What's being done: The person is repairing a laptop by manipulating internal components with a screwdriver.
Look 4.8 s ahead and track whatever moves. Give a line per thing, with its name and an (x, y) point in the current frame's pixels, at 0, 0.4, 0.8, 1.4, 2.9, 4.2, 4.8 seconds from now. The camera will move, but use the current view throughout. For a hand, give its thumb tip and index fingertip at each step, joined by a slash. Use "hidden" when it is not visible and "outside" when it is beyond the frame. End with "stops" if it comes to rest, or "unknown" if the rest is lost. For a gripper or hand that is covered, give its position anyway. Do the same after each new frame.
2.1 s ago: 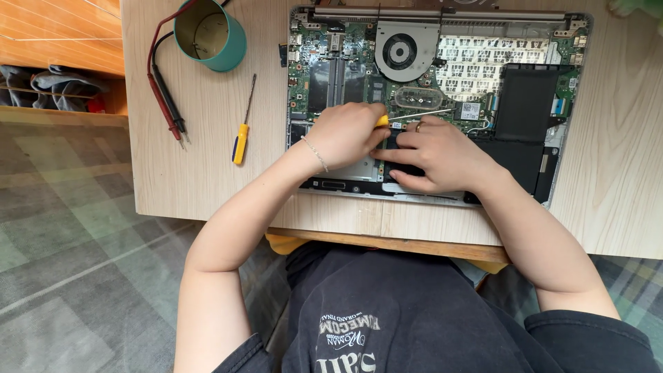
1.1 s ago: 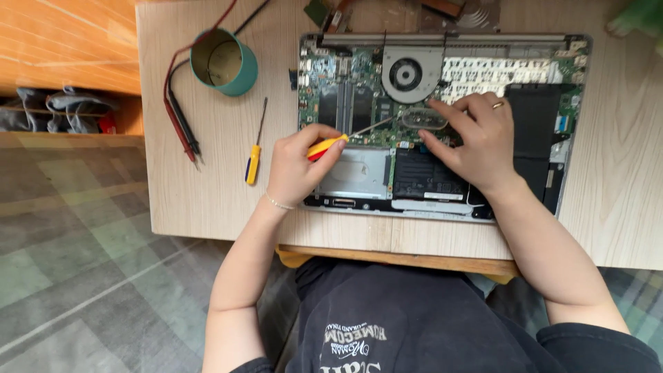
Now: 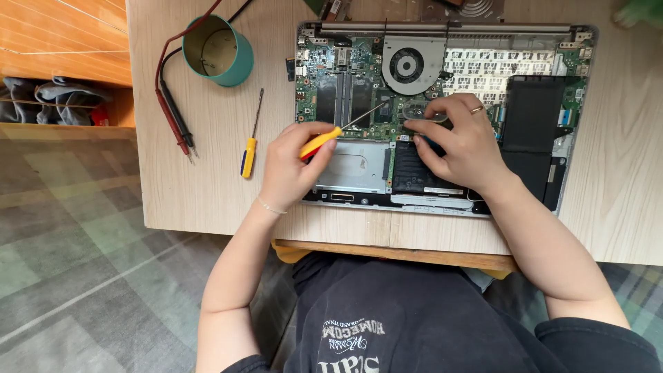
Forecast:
yellow and red screwdriver: (339, 132) (352, 123) (347, 127) (324, 181) (326, 198) stops
small clear oval plastic screw tray: (423, 114) (423, 113) (423, 113) (424, 100) stops
left hand: (333, 142)/(328, 129) (350, 132)/(346, 122) (344, 135)/(340, 126) (316, 186)/(316, 178) (318, 201)/(318, 194) stops
right hand: (419, 139)/(410, 126) (419, 141)/(411, 129) (418, 142)/(410, 132) (410, 167)/(385, 160) (389, 187)/(382, 168) (413, 147)/(397, 138) (402, 147)/(398, 130)

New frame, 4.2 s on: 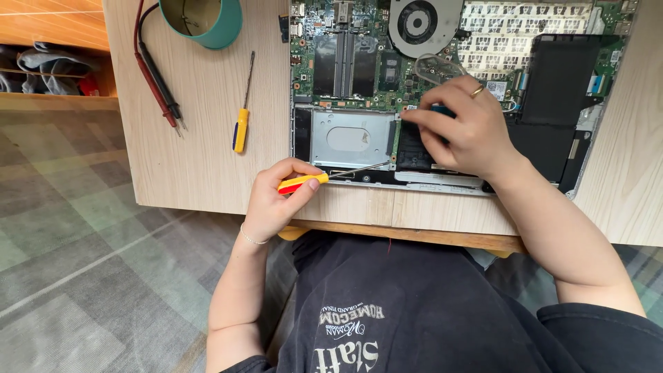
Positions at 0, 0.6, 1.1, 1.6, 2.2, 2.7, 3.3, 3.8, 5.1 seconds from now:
right hand: (425, 125)/(407, 116) (412, 125)/(408, 106) (411, 127)/(406, 108) (401, 143)/(395, 120) (410, 149)/(386, 144) (412, 148)/(389, 144) (400, 160)/(391, 146) stops

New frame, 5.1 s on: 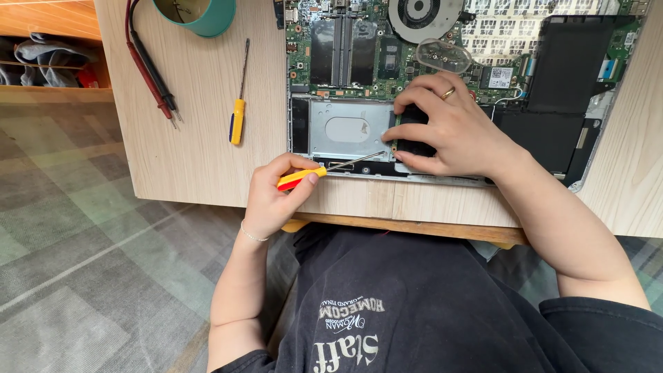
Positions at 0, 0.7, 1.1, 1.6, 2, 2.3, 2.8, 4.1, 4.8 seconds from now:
yellow and red screwdriver: (324, 171) (325, 175) (331, 176) (334, 175) (335, 178) (335, 176) (334, 173) (341, 176) hidden
left hand: (317, 177)/(316, 168) (318, 181)/(317, 171) (322, 183)/(321, 172) (327, 182)/(325, 171) (327, 182)/(326, 173) (326, 182)/(325, 172) (326, 179)/(324, 171) (334, 184)/(328, 173) (407, 195)/(400, 182)

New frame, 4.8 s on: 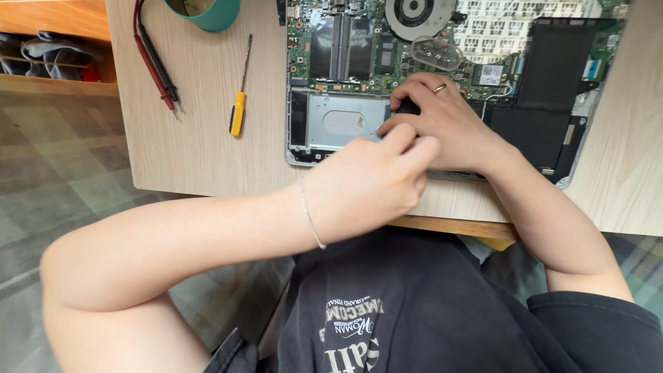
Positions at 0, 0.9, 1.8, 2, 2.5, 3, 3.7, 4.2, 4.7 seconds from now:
left hand: (403, 182)/(397, 169) (399, 160)/(396, 130) (402, 175)/(453, 136) (393, 168)/(415, 121) (393, 173)/(407, 142) (402, 179)/(405, 161) (398, 199)/(393, 182) (387, 167)/(383, 162) (395, 208)/(393, 181)

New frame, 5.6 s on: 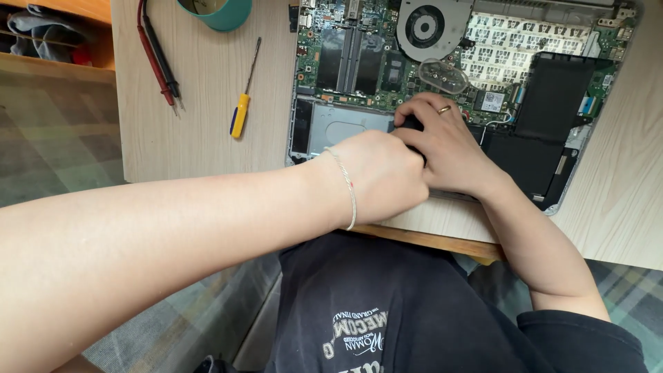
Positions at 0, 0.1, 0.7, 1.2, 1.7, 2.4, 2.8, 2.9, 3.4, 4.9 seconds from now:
yellow and red screwdriver: hidden hidden (338, 131) (302, 48) (270, 15) (284, 25) (324, 61) (345, 84) (355, 107) (341, 96)
small clear oval plastic screw tray: (442, 77) (442, 77) (442, 77) (442, 77) (442, 77) (442, 77) (435, 74) (433, 74) (421, 87) (433, 75)
left hand: (395, 189)/(394, 185) (393, 204)/(390, 199) (307, 151)/(315, 139) (309, 71)/(305, 46) (278, 27)/(276, 5) (288, 39)/(269, 27) (321, 74)/(307, 52) (335, 96)/(330, 79) (350, 127)/(348, 100) (325, 106)/(334, 90)
right hand: (401, 167)/(394, 142) (400, 168)/(391, 144) (391, 165)/(378, 149) (392, 172)/(384, 152) (545, 165)/(601, 135) (460, 117)/(523, 55) (425, 90)/(443, 54) (421, 85)/(441, 56) (413, 91)/(431, 63) (423, 90)/(439, 60)

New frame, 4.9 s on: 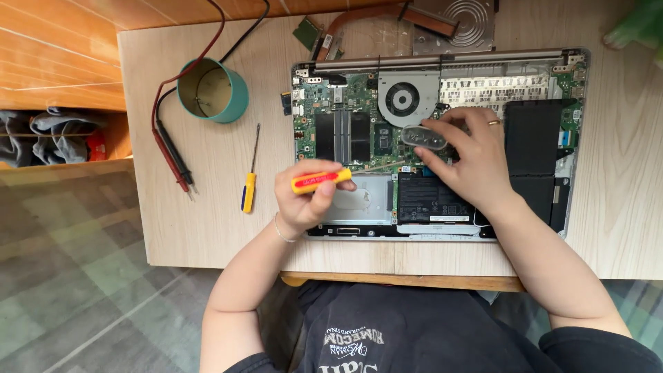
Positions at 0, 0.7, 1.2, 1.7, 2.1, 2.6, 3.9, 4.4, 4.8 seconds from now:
yellow and red screwdriver: (346, 174) (349, 163) (347, 161) (348, 158) (346, 156) (341, 153) (359, 201) (374, 190) (389, 188)
left hand: (334, 186)/(339, 169) (337, 156)/(342, 156) (336, 153)/(341, 154) (337, 150)/(340, 151) (335, 148)/(339, 149) (328, 146)/(332, 144) (370, 199)/(351, 200) (375, 192)/(357, 196) (383, 200)/(365, 205)
right hand: (418, 153)/(427, 126) (419, 169)/(411, 158) (422, 174)/(415, 171) (415, 188)/(400, 181) (413, 187)/(400, 179) (415, 187)/(402, 181) (412, 184)/(385, 173) (411, 177)/(391, 169) (413, 176)/(391, 171)

